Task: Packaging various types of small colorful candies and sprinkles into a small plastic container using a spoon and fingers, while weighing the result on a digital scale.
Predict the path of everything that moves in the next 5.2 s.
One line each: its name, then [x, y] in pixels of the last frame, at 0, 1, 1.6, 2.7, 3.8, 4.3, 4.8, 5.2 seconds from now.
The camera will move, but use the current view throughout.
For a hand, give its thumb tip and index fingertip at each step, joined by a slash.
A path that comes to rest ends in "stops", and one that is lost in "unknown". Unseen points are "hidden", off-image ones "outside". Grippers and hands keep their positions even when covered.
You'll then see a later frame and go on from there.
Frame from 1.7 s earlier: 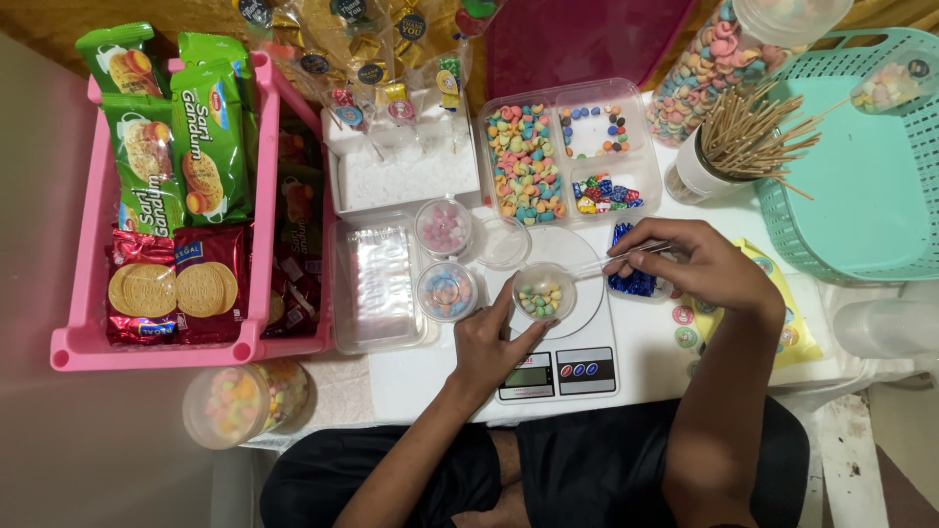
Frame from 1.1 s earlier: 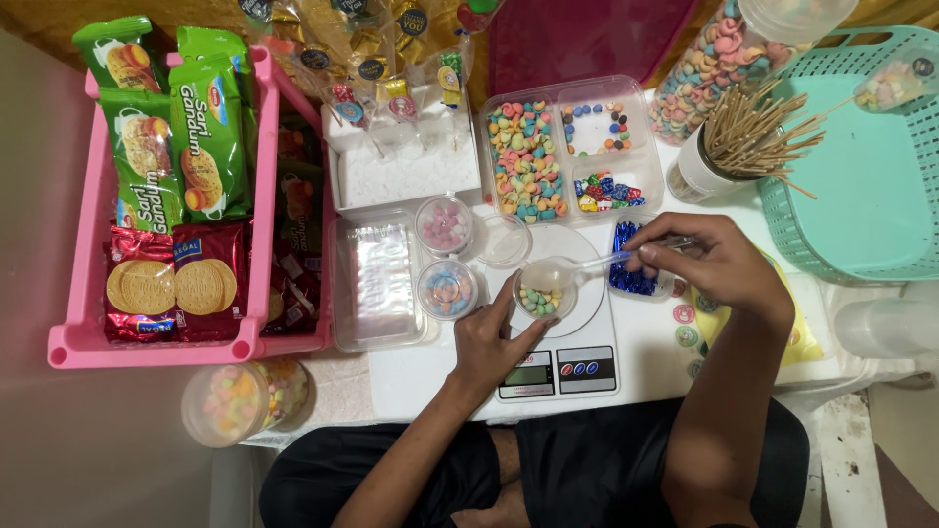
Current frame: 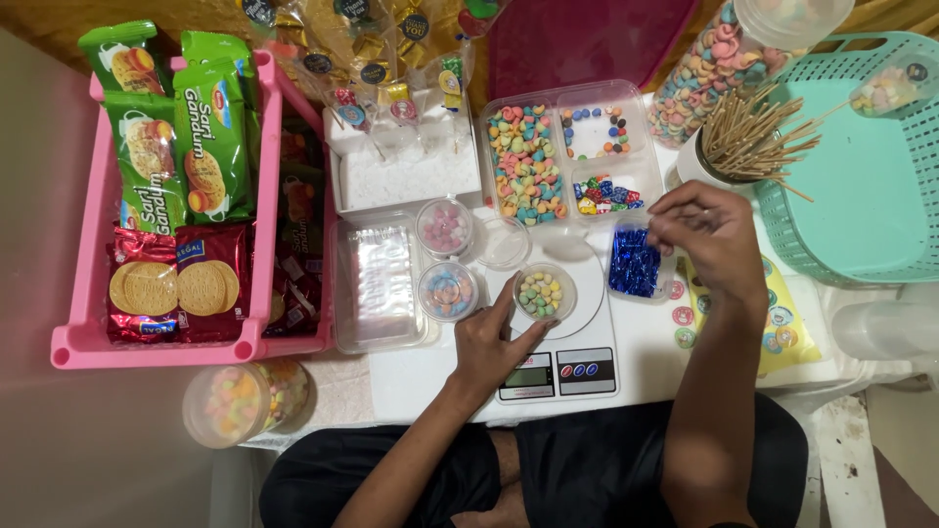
clear plastic spoon: [609, 232] [632, 144] [625, 152] [619, 145] [618, 143] [607, 183] [588, 267] [587, 267]
right hand: [655, 223]/[656, 207] [659, 159]/[646, 153] [661, 160]/[645, 154] [652, 159]/[637, 153] [647, 167]/[635, 155] [661, 185]/[645, 179] [637, 256]/[619, 250] [647, 257]/[629, 247]

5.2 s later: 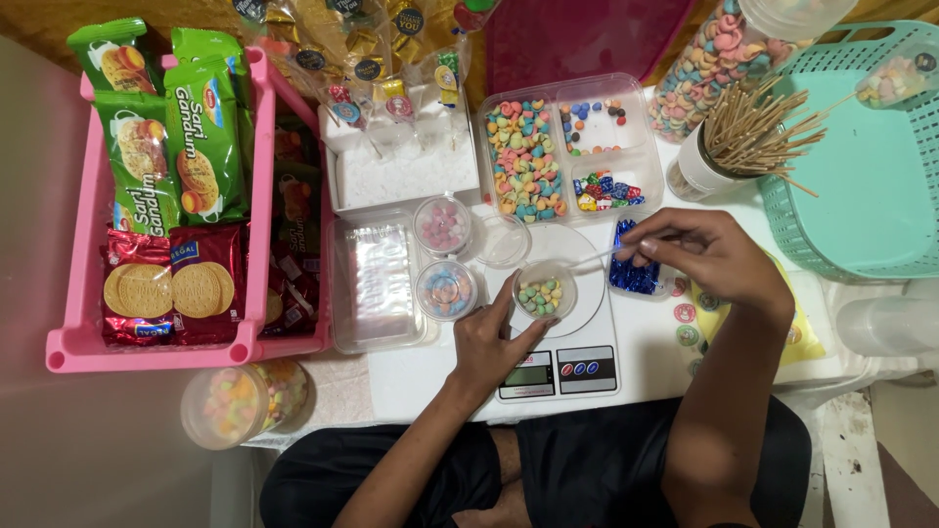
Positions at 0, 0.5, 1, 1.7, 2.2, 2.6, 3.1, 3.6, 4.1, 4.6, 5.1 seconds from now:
clear plastic spoon: [587, 261] [589, 263] [587, 282] [626, 147] [616, 146] [625, 125] [626, 127] [612, 136] [612, 133] [614, 132] [627, 136]
right hand: [647, 251]/[630, 241] [651, 241]/[633, 239] [625, 271]/[606, 277] [662, 156]/[641, 150] [658, 134]/[636, 141] [666, 132]/[648, 124] [637, 137]/[637, 131] [615, 145]/[621, 144] [622, 152]/[624, 140] [626, 152]/[627, 139] [650, 151]/[646, 140]

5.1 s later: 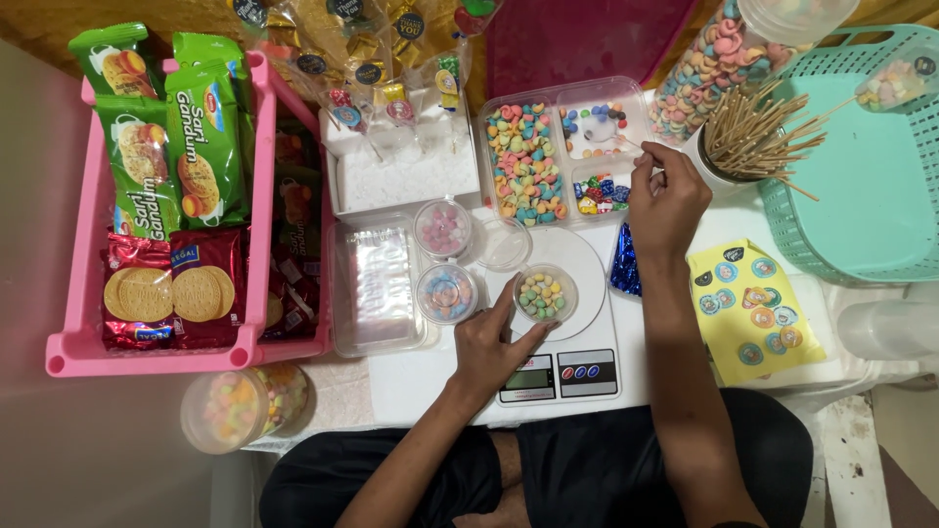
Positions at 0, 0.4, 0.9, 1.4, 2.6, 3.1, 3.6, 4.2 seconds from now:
clear plastic spoon: [625, 141] [625, 142] [614, 142] [609, 143] [609, 128] [627, 135] [603, 226] [597, 269]
small clear tub of shiny blue twist ties: [627, 261] [627, 261] [624, 267] [621, 271] [624, 271] [645, 269] stops
right hand: [648, 156]/[644, 145] [644, 155]/[640, 148] [624, 162]/[629, 148] [616, 167]/[620, 154] [625, 159]/[624, 140] [661, 173]/[654, 151] [653, 244]/[639, 215] [648, 277]/[630, 259]

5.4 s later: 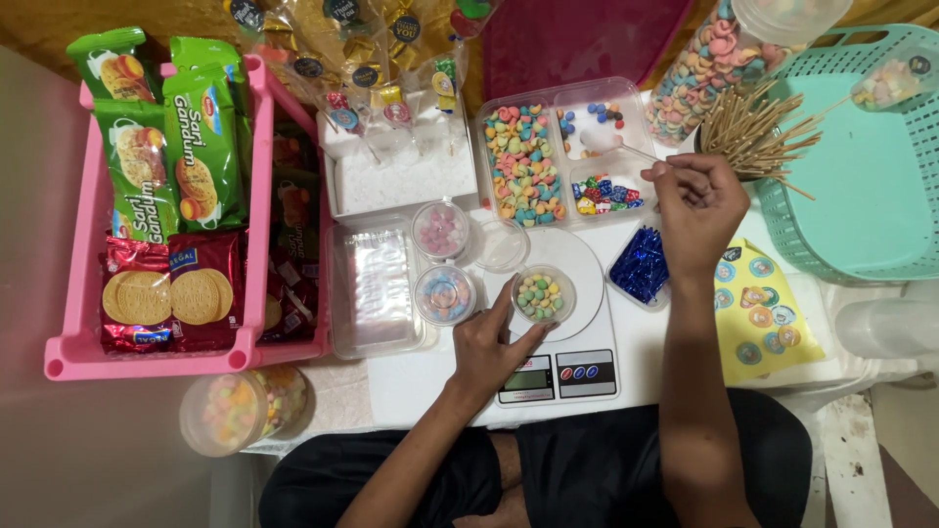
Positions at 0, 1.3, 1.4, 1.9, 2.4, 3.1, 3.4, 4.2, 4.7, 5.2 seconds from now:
clear plastic spoon: [629, 150] [609, 144] [607, 143] [601, 142] [598, 147] [606, 128] [620, 127] [591, 284] [590, 289] [630, 164]
right hand: [660, 164]/[669, 163] [640, 157]/[630, 149] [636, 155]/[627, 149] [614, 159]/[613, 146] [609, 168]/[609, 154] [627, 161]/[628, 143] [652, 159]/[650, 144] [640, 279]/[621, 272] [639, 278]/[622, 277] [657, 176]/[656, 166]

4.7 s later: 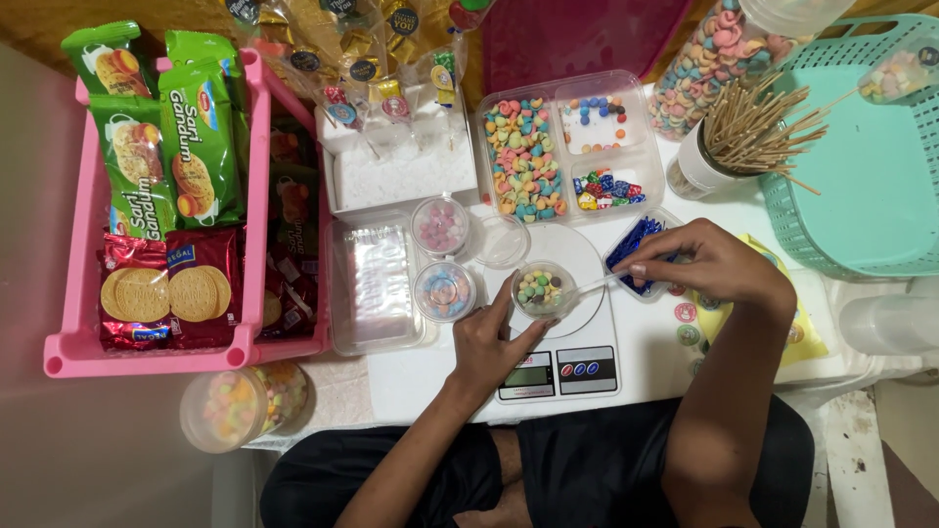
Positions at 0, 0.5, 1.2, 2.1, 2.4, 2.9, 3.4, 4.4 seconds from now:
clear plastic spoon: [590, 286] [631, 160] [635, 132] [621, 135] [618, 136] [616, 135] [616, 135] [625, 125]
right hand: [639, 275]/[623, 274] [658, 171]/[657, 161] [653, 151]/[646, 139] [633, 156]/[629, 147] [628, 160]/[627, 149] [631, 159]/[630, 143] [630, 159]/[629, 142] [638, 157]/[640, 136]

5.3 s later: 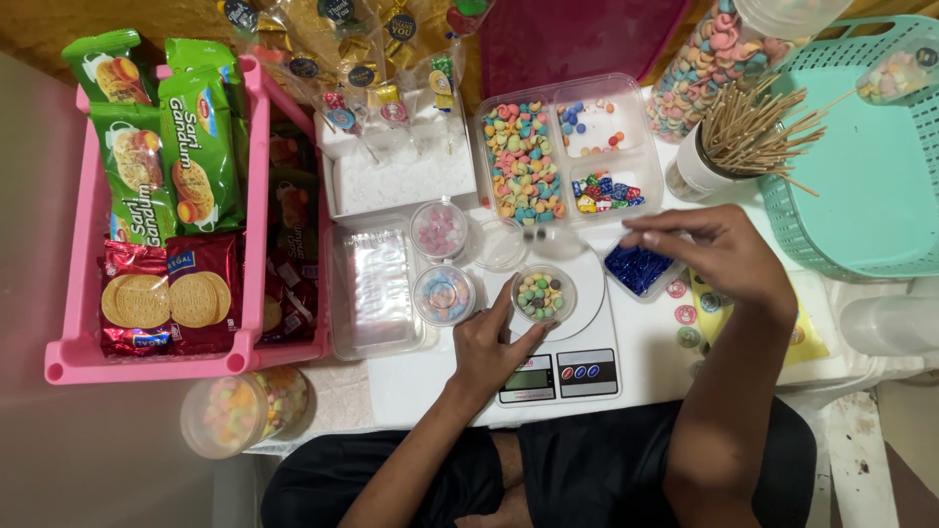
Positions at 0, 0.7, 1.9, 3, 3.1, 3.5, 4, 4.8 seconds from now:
clear plastic spoon: [594, 239] [589, 269] [633, 136] [624, 146] [620, 145] [613, 138] [606, 139] [616, 129]
right hand: [646, 240]/[628, 219] [646, 278]/[624, 255] [662, 159]/[654, 143] [654, 154]/[645, 149] [651, 153]/[641, 148] [636, 154]/[632, 147] [619, 169]/[620, 152] [636, 161]/[632, 141]

